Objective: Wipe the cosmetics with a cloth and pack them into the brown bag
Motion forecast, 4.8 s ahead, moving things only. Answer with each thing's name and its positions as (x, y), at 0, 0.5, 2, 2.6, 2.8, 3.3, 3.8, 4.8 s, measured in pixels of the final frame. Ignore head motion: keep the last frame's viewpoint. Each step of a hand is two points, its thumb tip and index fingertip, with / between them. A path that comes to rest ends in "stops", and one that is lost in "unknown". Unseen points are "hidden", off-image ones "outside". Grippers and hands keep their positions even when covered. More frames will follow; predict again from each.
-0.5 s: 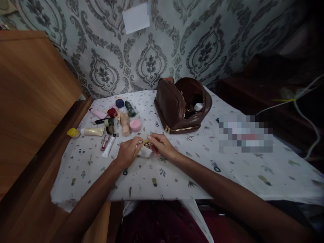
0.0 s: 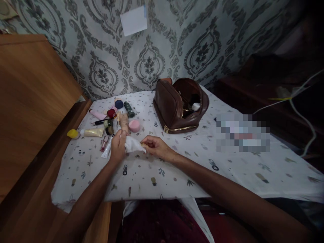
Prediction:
gold cosmetic tube: (144, 144) (144, 141) (141, 138) (136, 143) (135, 141) (139, 147) (141, 152) (137, 159)
white wiping cloth: (133, 144) (136, 135) hidden (133, 147) (132, 144) hidden hidden hidden
left hand: (125, 131)/(127, 139) (127, 130)/(131, 127) unknown
right hand: (140, 149)/(142, 147) (143, 141)/(143, 143) (140, 147)/(141, 147) (136, 158)/(141, 147) (138, 156)/(140, 143) (138, 158)/(137, 140) (145, 145)/(140, 143) (140, 149)/(139, 148)

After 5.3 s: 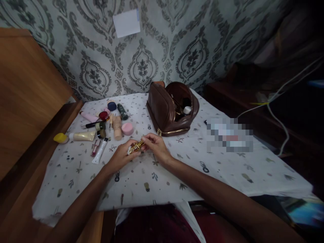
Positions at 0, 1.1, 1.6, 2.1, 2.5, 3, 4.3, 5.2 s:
gold cosmetic tube: (137, 146) (154, 142) (197, 95) (190, 103) (186, 111) hidden hidden hidden
white wiping cloth: (130, 151) (150, 148) (168, 123) (184, 100) (184, 110) (185, 114) hidden hidden
left hand: (139, 151)/(138, 145) (157, 142)/(154, 145) (196, 90)/(193, 91) (191, 99)/(187, 102) (185, 111)/(181, 111) (183, 116)/(183, 114) (179, 112)/(183, 113) (179, 112)/(182, 109)
right hand: (140, 137)/(142, 141) (154, 149)/(151, 148) (191, 125)/(184, 119) (196, 134)/(188, 126) (195, 137)/(188, 127) (196, 138)/(189, 127) (199, 135)/(190, 126) (198, 135)/(191, 125)

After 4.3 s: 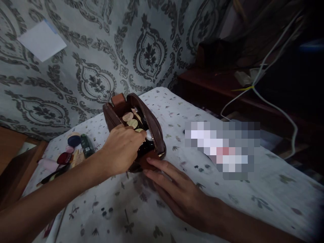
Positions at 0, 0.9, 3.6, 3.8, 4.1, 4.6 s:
left hand: (133, 145)/(139, 144) (134, 145)/(138, 136) (100, 220)/(107, 214) (98, 222)/(105, 217) (36, 217)/(47, 206) (1, 224)/(2, 214)

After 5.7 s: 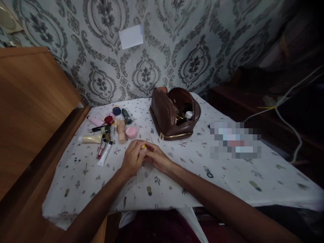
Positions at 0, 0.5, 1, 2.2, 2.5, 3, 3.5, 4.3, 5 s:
white wiping cloth: hidden (133, 145) (134, 146) (137, 148) (136, 149) (138, 149) (133, 157) (138, 148) (136, 156)
small yellow-capped bottle: (143, 146) (136, 154) (142, 142) (145, 143) (144, 145) (142, 146) (140, 150) (143, 145) (141, 145)
left hand: (144, 146)/(148, 145) (128, 134)/(138, 138) (136, 142)/(138, 137) (144, 151)/(140, 142) (144, 151)/(137, 151) (142, 150)/(140, 144) (134, 140)/(135, 151) (141, 149)/(141, 141) (135, 142)/(136, 150)
right hand: (140, 150)/(138, 145) (137, 156)/(134, 150) (142, 147)/(143, 140) (144, 142)/(143, 143) (144, 143)/(143, 144) (141, 147)/(143, 147) (136, 157)/(140, 148) (140, 148)/(145, 146) (138, 152)/(139, 145)

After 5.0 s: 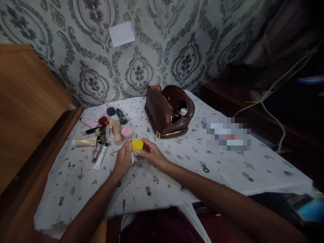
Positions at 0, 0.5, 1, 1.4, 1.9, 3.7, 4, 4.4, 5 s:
white wiping cloth: (133, 157) (132, 149) (136, 150) (146, 139) (168, 79) hidden (167, 116) (170, 116) (174, 114)
small yellow-capped bottle: (137, 146) (138, 152) (142, 147) (153, 139) (176, 83) hidden hidden hidden hidden
left hand: (131, 143)/(132, 151) (134, 147)/(136, 146) (139, 149)/(140, 140) (153, 138)/(153, 131) (181, 76)/(174, 73) (165, 118)/(164, 116) (165, 118)/(167, 117) (165, 115)/(167, 117) (175, 121)/(174, 117)
right hand: (135, 153)/(136, 146) (134, 161)/(135, 151) (138, 155)/(139, 145) (168, 136)/(163, 131) unknown

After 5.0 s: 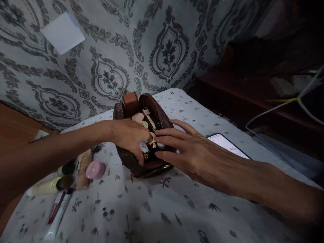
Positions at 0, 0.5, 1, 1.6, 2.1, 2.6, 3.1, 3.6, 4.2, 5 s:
white wiping cloth: (144, 146) (145, 144) (144, 136) hidden hidden (142, 135) (116, 123) (107, 180) (119, 209) outside
left hand: (142, 162)/(146, 149) (144, 148)/(142, 145) (142, 144)/(143, 137) (132, 140)/(134, 141) (137, 150)/(137, 145) (140, 142)/(141, 137) (118, 124)/(121, 126) (113, 176)/(112, 181) (111, 216)/(118, 202) (50, 209)/(53, 204)
right hand: (170, 159)/(158, 162) (166, 157)/(158, 165) (167, 158)/(157, 165) (193, 198)/(174, 192) (192, 204)/(173, 201) (190, 206)/(174, 199) (184, 207)/(171, 203) (184, 210)/(168, 207) (166, 215)/(161, 204) outside

